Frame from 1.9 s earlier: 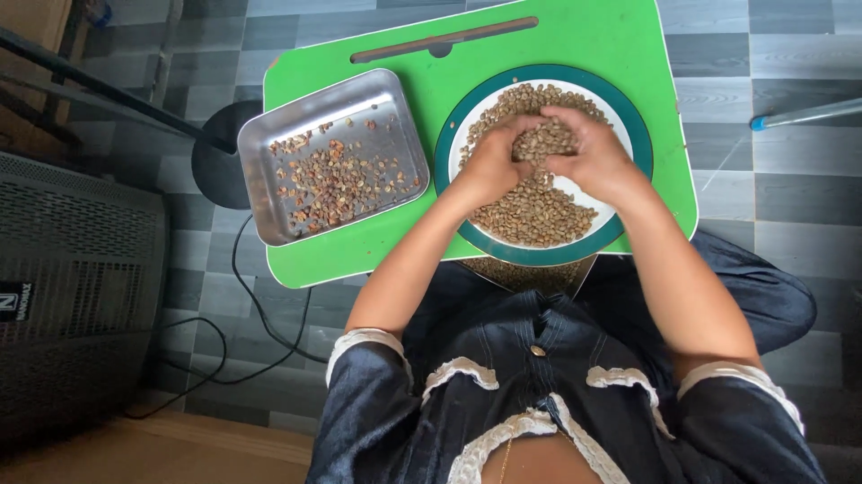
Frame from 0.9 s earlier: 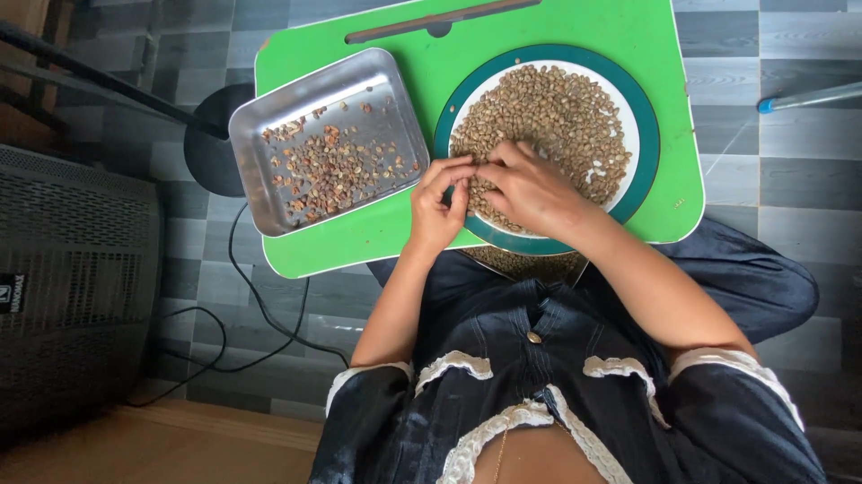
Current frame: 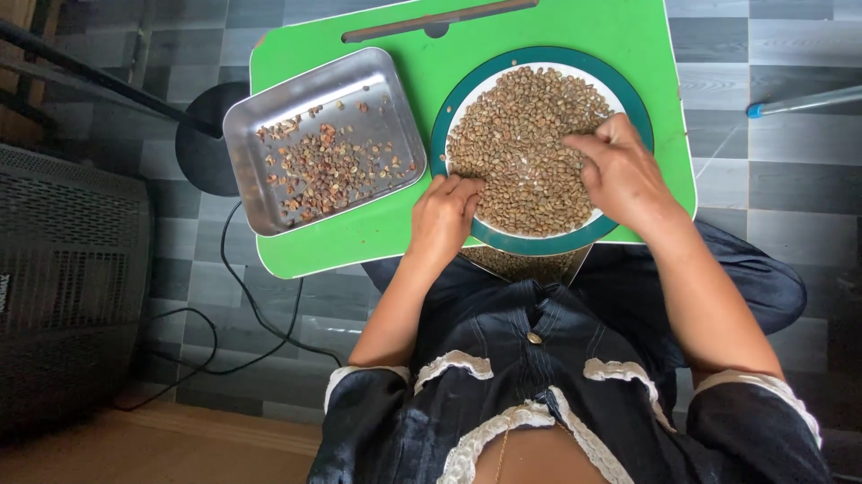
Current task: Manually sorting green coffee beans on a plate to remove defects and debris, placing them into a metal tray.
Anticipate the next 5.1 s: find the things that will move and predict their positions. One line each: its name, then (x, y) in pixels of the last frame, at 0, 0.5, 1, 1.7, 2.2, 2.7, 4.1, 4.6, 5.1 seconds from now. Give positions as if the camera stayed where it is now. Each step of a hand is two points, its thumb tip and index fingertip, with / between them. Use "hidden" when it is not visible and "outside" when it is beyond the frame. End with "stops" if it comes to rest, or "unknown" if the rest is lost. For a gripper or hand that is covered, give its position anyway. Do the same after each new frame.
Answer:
pile of green coffee beans: (531, 151) (531, 147) (530, 149) (533, 147) (535, 143) (537, 141) (552, 139) (534, 140) (533, 139)
left hand: (479, 197)/(482, 189) (465, 179)/(469, 174) (464, 180)/(469, 175) (463, 180)/(468, 174) (463, 179)/(468, 172) (459, 176)/(466, 171) (459, 178)/(462, 169) (436, 170)/(441, 156) (473, 200)/(479, 180)
right hand: (589, 167)/(570, 148) (556, 146)/(522, 137) (572, 153)/(536, 151) (593, 185)/(558, 173) (558, 147)/(532, 133) (577, 216)/(548, 213) (440, 125)/(424, 106) (534, 145)/(511, 148) (572, 185)/(555, 178)

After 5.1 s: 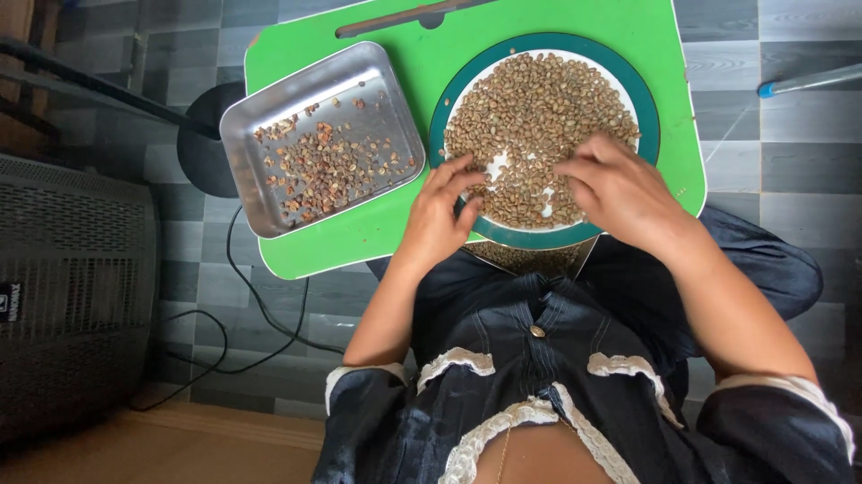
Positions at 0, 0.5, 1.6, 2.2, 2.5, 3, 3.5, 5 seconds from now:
left hand: (477, 199)/(483, 179) (483, 192)/(480, 199) (505, 200)/(514, 180) (496, 220)/(502, 221) (500, 212)/(504, 212) (481, 183)/(488, 175) (495, 183)/(498, 144) (445, 165)/(469, 164)
right hand: (579, 183)/(562, 176) (597, 224)/(589, 203) (557, 195)/(551, 194) (557, 217)/(550, 215) (553, 197)/(541, 188) (609, 185)/(612, 158) (614, 180)/(622, 146) (594, 169)/(575, 156)

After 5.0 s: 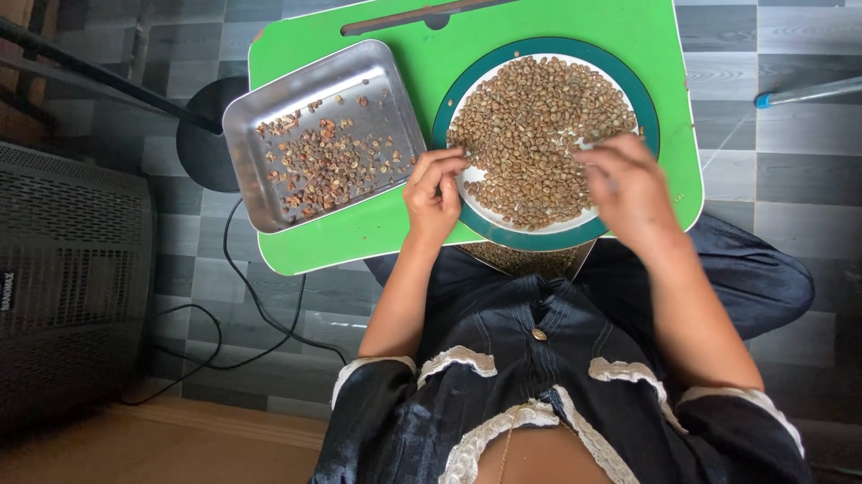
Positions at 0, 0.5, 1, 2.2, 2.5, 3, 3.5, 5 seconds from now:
left hand: (445, 165)/(468, 165) (491, 179)/(494, 168) (443, 165)/(438, 166) (455, 156)/(461, 132) (518, 135)/(504, 102) (497, 175)/(520, 168) (481, 177)/(494, 168) (500, 200)/(497, 190)
right hand: (593, 171)/(573, 158) (567, 177)/(555, 160) (583, 181)/(569, 172) (582, 184)/(567, 178) (583, 182)/(565, 178) (583, 183)/(569, 179) (550, 178)/(539, 153) (431, 142)/(419, 140)

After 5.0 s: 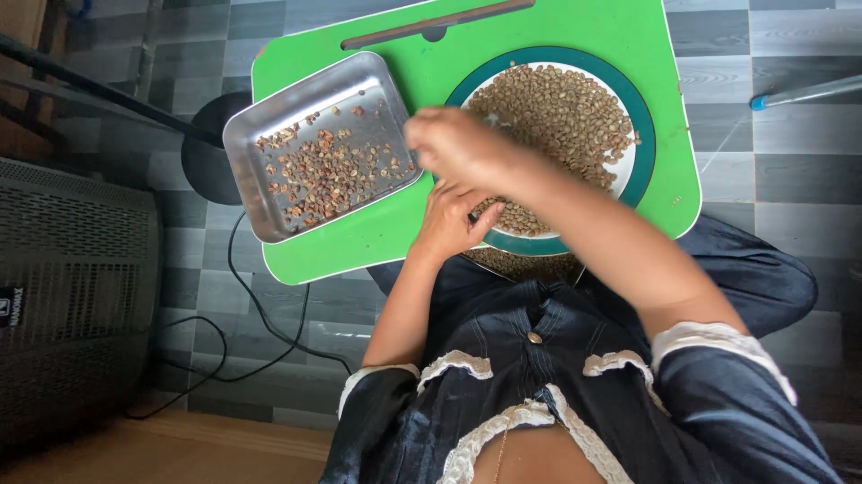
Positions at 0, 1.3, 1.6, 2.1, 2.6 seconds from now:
left hand: (499, 206)/(496, 197) (524, 130)/(533, 138) (377, 141)/(369, 130) (501, 157)/(492, 123) (519, 151)/(534, 122)
right hand: (430, 152)/(418, 150) (596, 145)/(587, 140) (600, 140)/(591, 134) (610, 153)/(610, 125) (559, 147)/(548, 110)

